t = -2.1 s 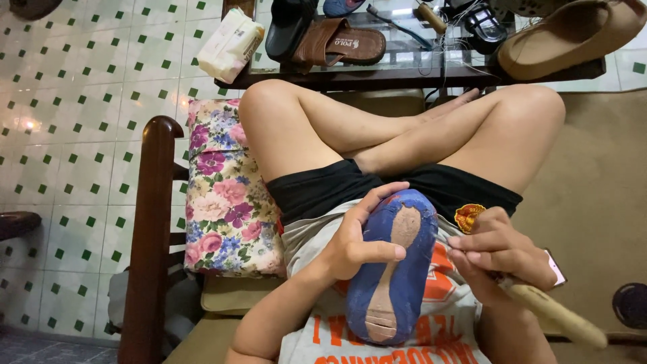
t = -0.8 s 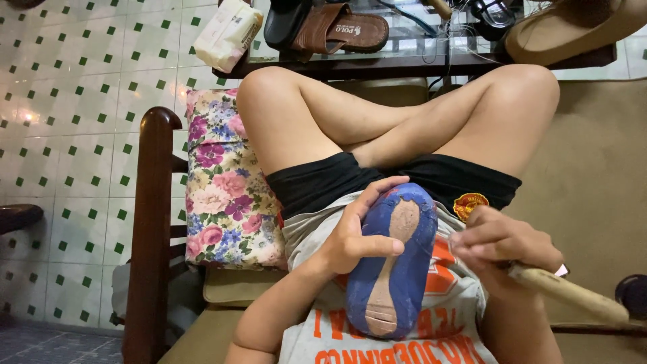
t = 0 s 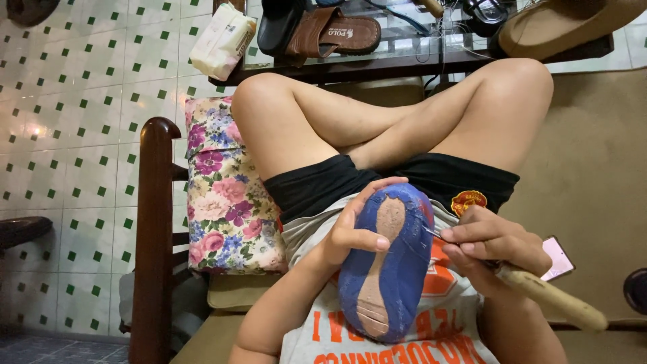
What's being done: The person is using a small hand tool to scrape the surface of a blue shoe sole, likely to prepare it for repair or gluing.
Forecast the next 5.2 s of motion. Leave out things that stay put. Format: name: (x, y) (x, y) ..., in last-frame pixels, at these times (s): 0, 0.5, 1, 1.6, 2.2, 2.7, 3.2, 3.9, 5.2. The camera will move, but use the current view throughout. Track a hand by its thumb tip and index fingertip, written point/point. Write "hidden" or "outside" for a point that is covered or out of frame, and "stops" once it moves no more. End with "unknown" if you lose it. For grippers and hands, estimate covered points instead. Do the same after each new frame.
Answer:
wooden-handled scraping tool: (518, 279) (523, 202) (510, 186) (516, 195) (529, 279) (501, 304) (500, 305) (491, 309) (484, 309)
left hand: (379, 246)/(404, 182) (390, 249)/(406, 178) (393, 250)/(407, 177) (394, 251)/(409, 178) (386, 254)/(411, 186) (390, 255)/(411, 187) (393, 257)/(410, 189) (391, 260)/(409, 189) (382, 261)/(406, 194)
right hand: (447, 252)/(463, 253) (468, 223)/(468, 218) (452, 217)/(448, 217) (456, 221)/(453, 219) (460, 259)/(479, 255) (445, 264)/(469, 270) (445, 262)/(470, 270) (449, 266)/(470, 277) (444, 268)/(466, 278)

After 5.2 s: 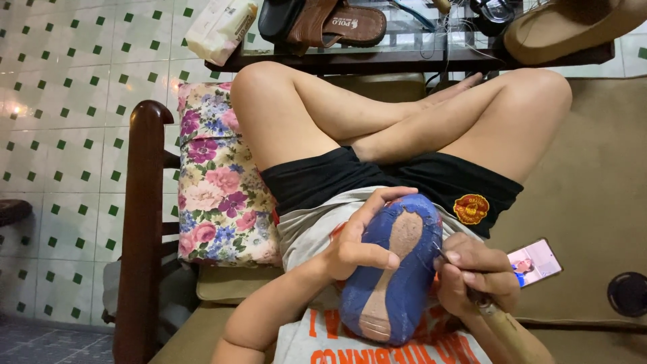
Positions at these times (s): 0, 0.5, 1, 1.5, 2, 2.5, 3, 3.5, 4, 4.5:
blue shoe with tan sole patch: (391, 270) (392, 270) (395, 274) (399, 274) (400, 274) (403, 274) (403, 275) (399, 276) (402, 264) (404, 261)
wooden-handled scraping tool: (491, 314) (497, 314) (498, 320) (505, 319) (505, 324) (507, 320) (515, 324) (511, 320) (506, 295) (519, 274)
left hand: (389, 263)/(414, 195) (387, 266)/(413, 195) (388, 270)/(417, 199) (393, 268)/(421, 196) (394, 268)/(423, 196) (403, 272)/(421, 199) (403, 276)/(420, 202) (401, 273)/(416, 202) (398, 257)/(408, 187) (402, 250)/(400, 173)
right hand: (451, 271)/(474, 282) (452, 273)/(474, 280) (457, 281)/(477, 291) (456, 275)/(485, 285) (455, 285)/(478, 294) (457, 280)/(476, 284) (457, 286)/(471, 295) (452, 279)/(473, 287) (443, 258)/(468, 262) (451, 251)/(478, 248)

